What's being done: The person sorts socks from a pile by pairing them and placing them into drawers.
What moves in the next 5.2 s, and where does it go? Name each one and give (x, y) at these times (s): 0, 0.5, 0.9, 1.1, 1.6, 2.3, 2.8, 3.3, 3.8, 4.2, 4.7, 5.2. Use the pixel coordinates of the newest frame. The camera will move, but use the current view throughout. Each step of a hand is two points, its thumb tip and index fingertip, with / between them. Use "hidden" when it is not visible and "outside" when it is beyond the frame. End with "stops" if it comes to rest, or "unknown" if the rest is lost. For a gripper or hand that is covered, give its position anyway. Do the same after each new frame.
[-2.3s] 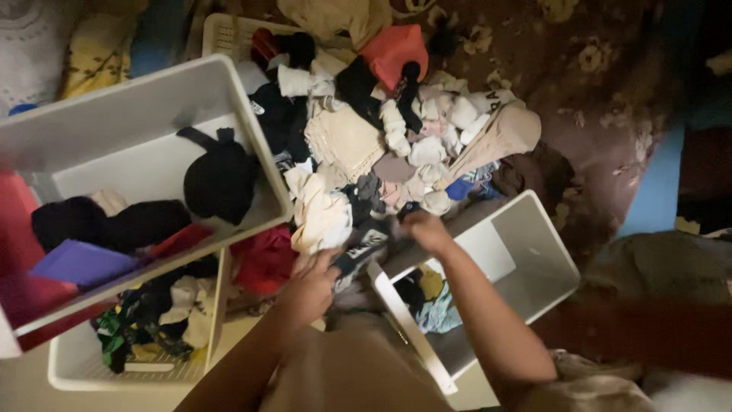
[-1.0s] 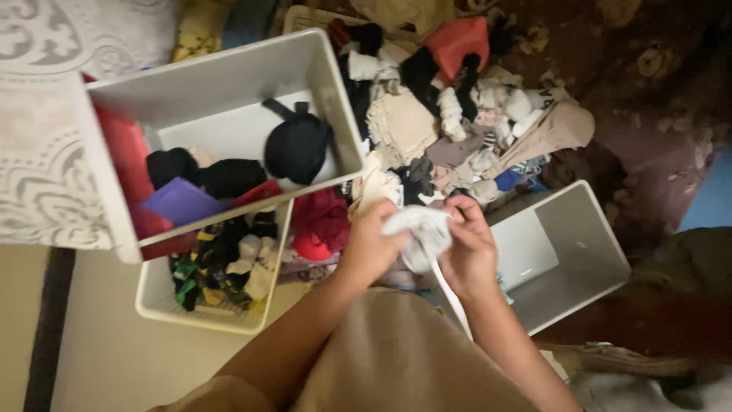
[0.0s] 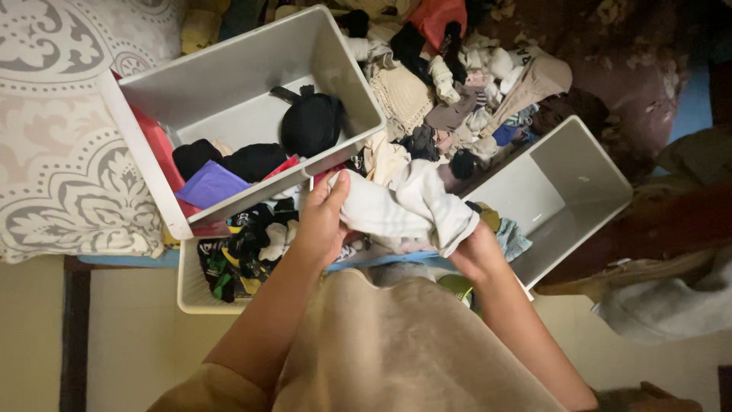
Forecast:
white socks with gray stripes: (406, 208) (409, 210) (418, 207) (420, 206) (422, 221) (426, 205) (418, 173) (435, 158) (445, 195) (451, 190) (484, 185) (480, 172)
left hand: (343, 176)/(357, 173) (340, 210)/(348, 202) (389, 212)/(386, 212) (370, 208)/(374, 208) (382, 209)/(387, 205) (421, 205)/(410, 208) (437, 223)/(430, 223) (450, 225)/(437, 230) (428, 213)/(413, 220) (397, 196)/(388, 197) (443, 200)/(436, 202) (460, 202)/(452, 188)
right hand: (458, 205)/(434, 199) (455, 200)/(436, 201) (448, 190)/(409, 184) (453, 194)/(423, 196) (433, 208)/(427, 210) (446, 221)/(443, 210) (434, 172)/(420, 160) (444, 161)/(430, 152) (422, 194)/(422, 193) (517, 199)/(498, 193) (539, 134)/(522, 126) (528, 123)/(502, 121)

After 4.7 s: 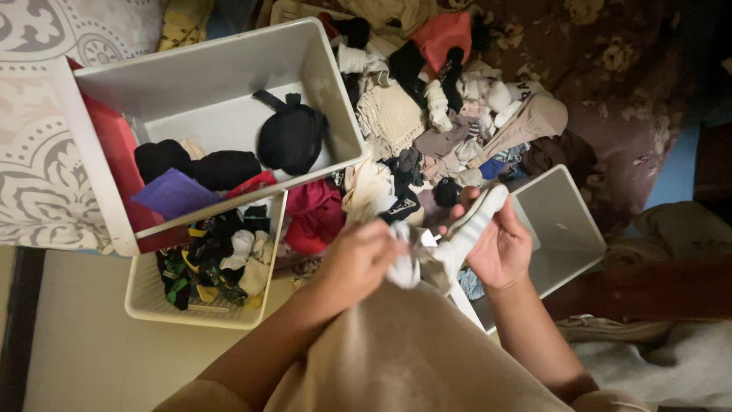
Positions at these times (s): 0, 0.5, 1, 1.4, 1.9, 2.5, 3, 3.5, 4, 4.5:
white socks with gray stripes: (448, 243) (445, 231) (448, 217) (462, 341) (461, 336) (409, 268) (397, 278) (371, 260) (350, 250) (341, 278)
left hand: (405, 251)/(398, 251) (420, 258)/(415, 241) (365, 209)/(376, 210) (369, 290)/(379, 299) (336, 308)/(310, 331) (360, 248)/(359, 234) (369, 263)/(371, 252) (336, 240)/(336, 233) (317, 234)/(325, 224) (349, 248)/(360, 240)
right hand: (511, 198)/(494, 190) (500, 187)/(476, 180) (550, 186)/(530, 180) (551, 270)/(519, 253) (486, 274)/(459, 252) (447, 267)/(467, 263) (408, 286)/(419, 290) (403, 277)/(410, 260) (410, 243)/(409, 234) (374, 287)/(363, 278)

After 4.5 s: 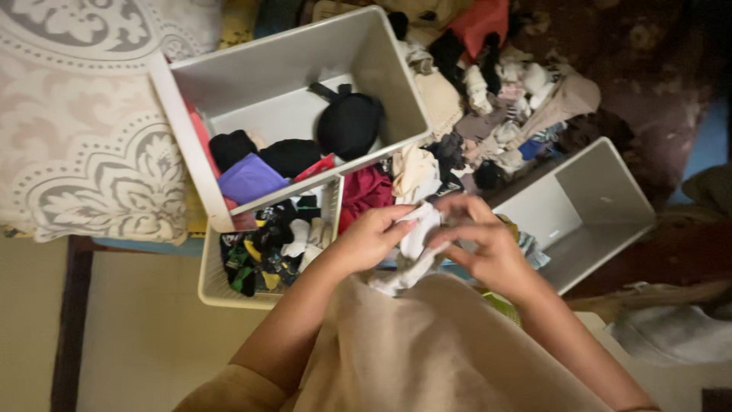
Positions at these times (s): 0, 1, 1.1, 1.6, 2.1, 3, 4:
white socks with gray stripes: (414, 246) (404, 221) (423, 214) (344, 238) (313, 250) (306, 246) (306, 246)
cream ankle sock: hidden hidden hidden hidden hidden (513, 161) (444, 189)
cream ankle sock: hidden hidden hidden hidden hidden (513, 161) (451, 194)
left hand: (411, 223)/(419, 216) (395, 211)/(392, 215) (410, 229)/(404, 229) (351, 234)/(334, 224) (308, 254)/(291, 246) (321, 276)/(312, 264) (445, 195)/(432, 173)
right hand: (443, 256)/(433, 247) (419, 244)/(431, 236) (441, 231)/(448, 224) (427, 262)/(415, 247) (450, 264)/(445, 255) (504, 152)/(501, 155) (465, 186)/(454, 171)

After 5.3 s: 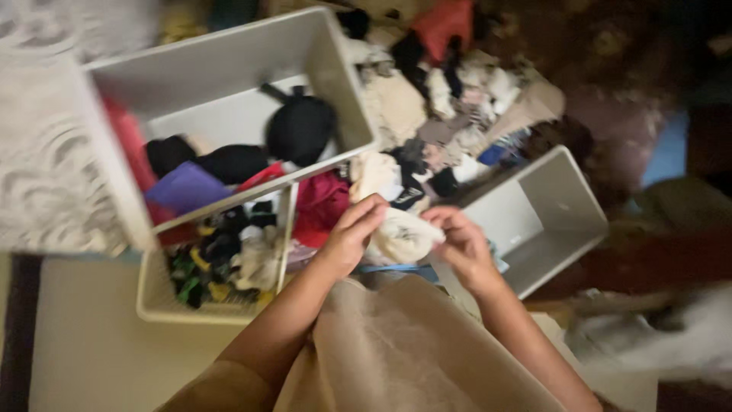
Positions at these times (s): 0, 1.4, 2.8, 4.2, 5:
cream ankle sock: (400, 236) (355, 203) (356, 201) (390, 257) (397, 229)
cream ankle sock: (414, 238) (571, 187) (418, 202) (393, 256) (401, 229)
left hand: (382, 213)/(386, 220) (359, 185)/(364, 191) (375, 191)/(391, 180) (387, 238)/(397, 246) (382, 224)/(383, 223)
right hand: (437, 250)/(429, 220) (604, 175)/(584, 172) (458, 251)/(456, 233) (407, 267)/(404, 256) (435, 185)/(434, 183)

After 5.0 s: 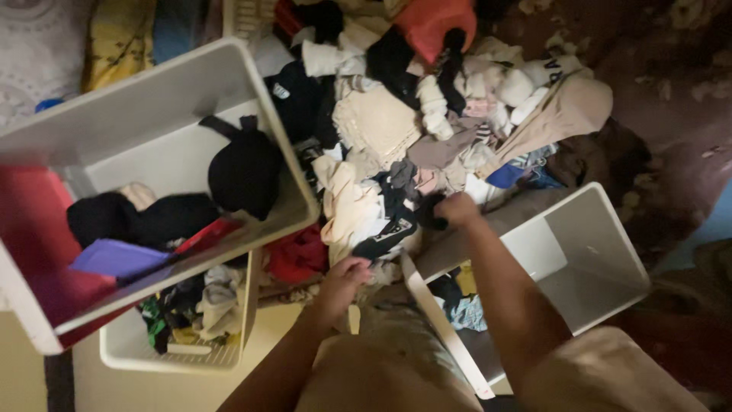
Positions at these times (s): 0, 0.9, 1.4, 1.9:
small black garment: (432, 212) (340, 342) (441, 305) (451, 295)
left hand: (366, 268)/(369, 263) (371, 292)/(357, 272) (393, 279)/(393, 278) (380, 264)/(378, 268)
right hand: (437, 212)/(436, 209) (410, 290)/(425, 269) (462, 271)/(464, 265) (419, 199)/(423, 182)

